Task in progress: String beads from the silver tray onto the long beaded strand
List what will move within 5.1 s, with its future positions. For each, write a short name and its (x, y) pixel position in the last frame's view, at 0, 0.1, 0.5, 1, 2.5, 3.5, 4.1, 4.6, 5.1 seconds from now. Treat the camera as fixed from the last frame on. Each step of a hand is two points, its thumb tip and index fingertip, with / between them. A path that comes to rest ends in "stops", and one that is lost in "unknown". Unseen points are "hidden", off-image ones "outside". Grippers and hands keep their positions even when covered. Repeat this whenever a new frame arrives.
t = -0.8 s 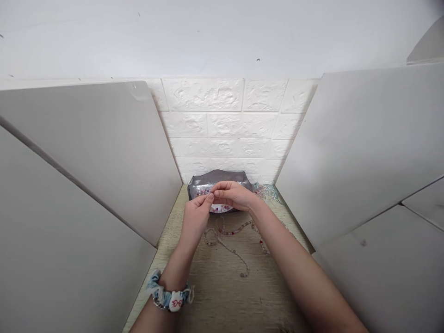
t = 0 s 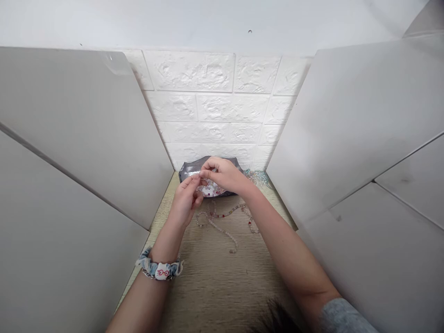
left hand: (202, 176)/(204, 179) (205, 178)/(205, 181) (205, 180)/(203, 184) (205, 181)/(203, 185) (210, 183)/(207, 192) (209, 183)/(208, 191) (209, 179)/(213, 185) stops
right hand: (201, 173)/(204, 177) (200, 170)/(204, 176) (219, 184)/(216, 187) (214, 185)/(211, 189) (212, 183)/(210, 183) (210, 185)/(211, 185) (212, 170)/(211, 174) (229, 178)/(225, 179) (225, 182)/(223, 181)

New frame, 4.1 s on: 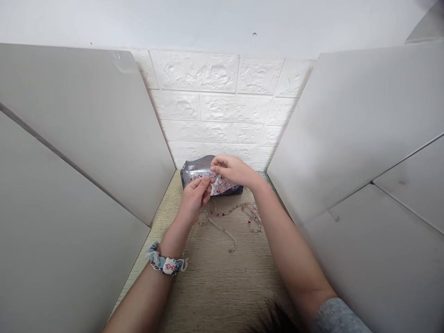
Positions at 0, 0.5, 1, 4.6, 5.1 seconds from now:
right hand: (214, 169)/(213, 172) (230, 177)/(226, 178) (226, 181)/(224, 181) (217, 184)/(216, 179) (217, 181)/(216, 176)

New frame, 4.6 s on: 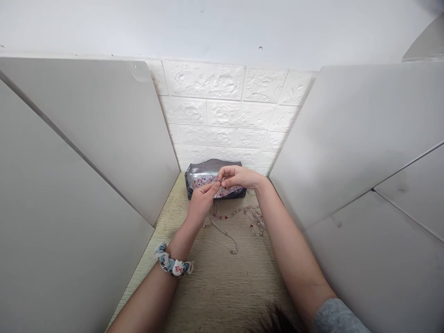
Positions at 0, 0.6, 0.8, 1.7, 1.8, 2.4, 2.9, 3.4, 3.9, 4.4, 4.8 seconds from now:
right hand: (222, 187)/(221, 182) (222, 184)/(221, 179) (222, 182)/(221, 178) (222, 184)/(221, 179) (222, 184)/(221, 179) (222, 186)/(220, 180) (224, 185)/(222, 180) (223, 186)/(221, 181) (221, 188)/(218, 183) (218, 181)/(215, 184) (215, 175)/(213, 179)

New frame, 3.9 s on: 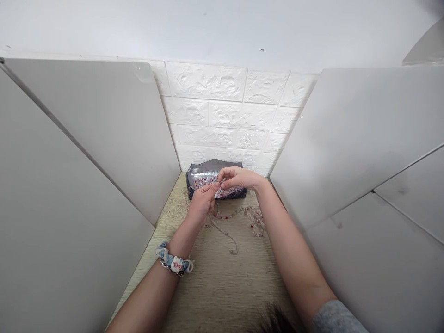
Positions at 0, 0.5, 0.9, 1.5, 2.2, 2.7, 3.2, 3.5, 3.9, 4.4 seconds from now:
right hand: (222, 188)/(219, 183) (219, 181)/(216, 184) (216, 175)/(214, 179) (228, 185)/(225, 185) (220, 179)/(218, 180) (218, 183)/(216, 182) stops

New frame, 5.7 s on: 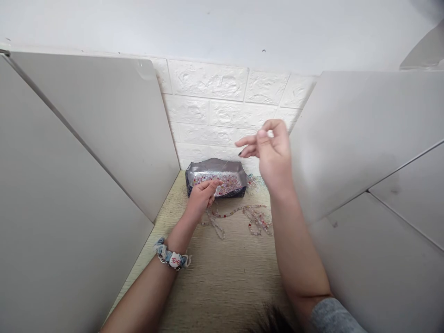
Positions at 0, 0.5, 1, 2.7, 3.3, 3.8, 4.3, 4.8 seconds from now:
left hand: (218, 181)/(222, 185) (224, 186)/(226, 188) (231, 206)/(237, 201) (226, 187)/(231, 193) (223, 186)/(228, 191) (217, 188)/(216, 193) (225, 189)/(229, 193) (230, 202)/(234, 203)

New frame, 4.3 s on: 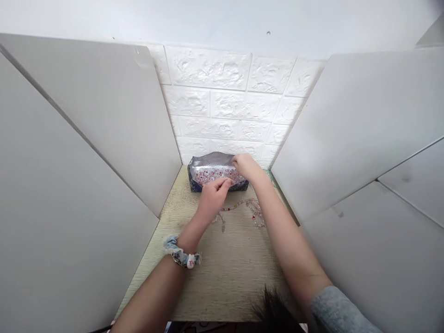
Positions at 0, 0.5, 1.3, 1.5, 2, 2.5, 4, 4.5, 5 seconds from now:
long beaded strand: (236, 206) (238, 203) (241, 202) (243, 202) (245, 203) (244, 203) (244, 208) stops
left hand: (229, 182)/(233, 186) (233, 194)/(237, 196) (240, 197)/(242, 197) (240, 198)/(242, 198) (239, 204)/(238, 206) (236, 205)/(238, 207) (242, 204)/(241, 210) (244, 199)/(245, 207) (240, 194)/(242, 201)
right hand: (237, 163)/(233, 166) (243, 174)/(241, 173) (239, 171)/(237, 170) (238, 172)/(236, 171) (228, 175)/(220, 174) (231, 172)/(224, 168) unknown

